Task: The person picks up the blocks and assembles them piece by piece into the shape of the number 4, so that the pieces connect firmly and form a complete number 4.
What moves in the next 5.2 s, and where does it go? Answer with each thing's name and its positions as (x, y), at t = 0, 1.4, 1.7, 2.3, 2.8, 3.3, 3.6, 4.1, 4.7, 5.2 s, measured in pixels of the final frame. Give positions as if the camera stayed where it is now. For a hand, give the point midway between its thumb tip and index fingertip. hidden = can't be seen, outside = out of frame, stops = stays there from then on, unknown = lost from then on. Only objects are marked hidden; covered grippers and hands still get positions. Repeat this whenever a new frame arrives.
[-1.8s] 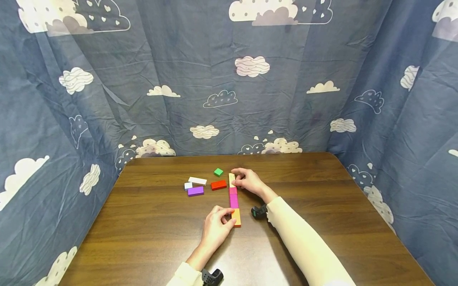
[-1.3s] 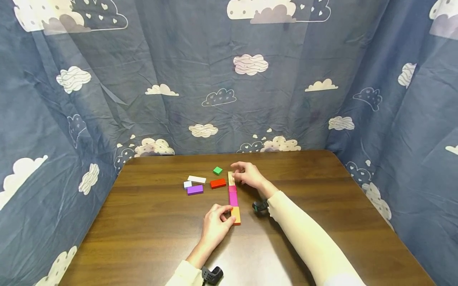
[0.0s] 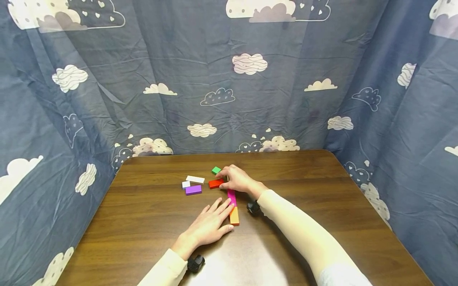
red rectangular block: (216, 184) (220, 178) (226, 177) (237, 180) (243, 184) (244, 188) stops
right hand: (225, 182) (229, 178) (234, 177) (245, 180) (251, 184) (252, 188) stops

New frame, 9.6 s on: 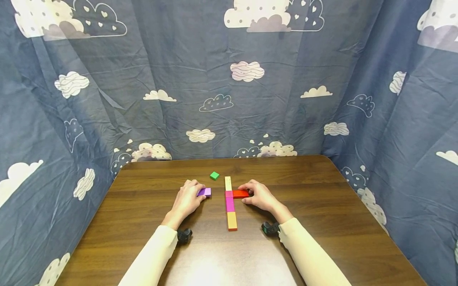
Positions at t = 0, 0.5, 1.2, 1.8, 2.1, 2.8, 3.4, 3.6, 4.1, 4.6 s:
purple rectangular block: (204, 192) (210, 192) (216, 194) stops
left hand: (213, 192) (218, 192) (224, 195) (227, 195) (227, 195) (227, 195) (224, 187) (222, 180) (220, 172) (222, 174)

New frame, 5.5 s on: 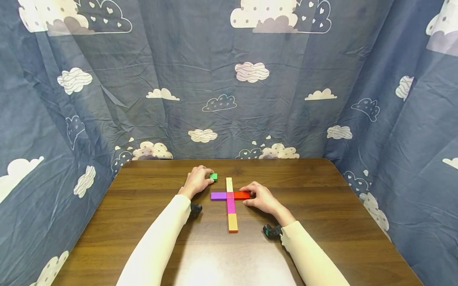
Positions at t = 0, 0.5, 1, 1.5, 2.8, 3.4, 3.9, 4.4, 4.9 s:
green square block: (213, 176) (212, 176) (207, 181) (204, 187) (206, 196) stops
left hand: (221, 176) (219, 176) (214, 181) (213, 187) (215, 195) stops

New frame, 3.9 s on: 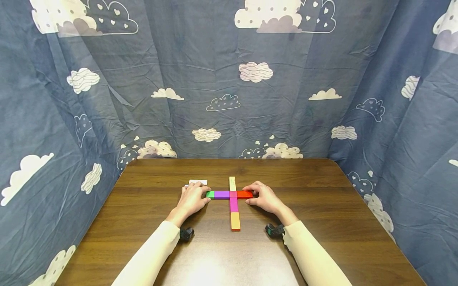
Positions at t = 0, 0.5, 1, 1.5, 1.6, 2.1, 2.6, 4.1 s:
left hand: (218, 194) (218, 194) (217, 194) (217, 192) (216, 189) (207, 179) stops

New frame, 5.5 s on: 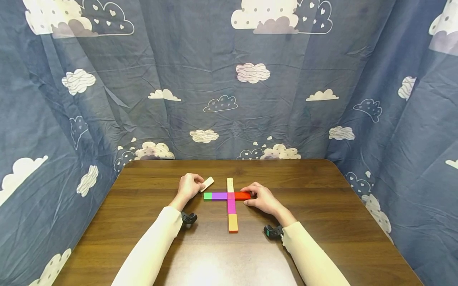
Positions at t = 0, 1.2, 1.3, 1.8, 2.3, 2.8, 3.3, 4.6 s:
left hand: (211, 183) (213, 184) (213, 184) (214, 184) (212, 185) (212, 188) (207, 186) (195, 192)

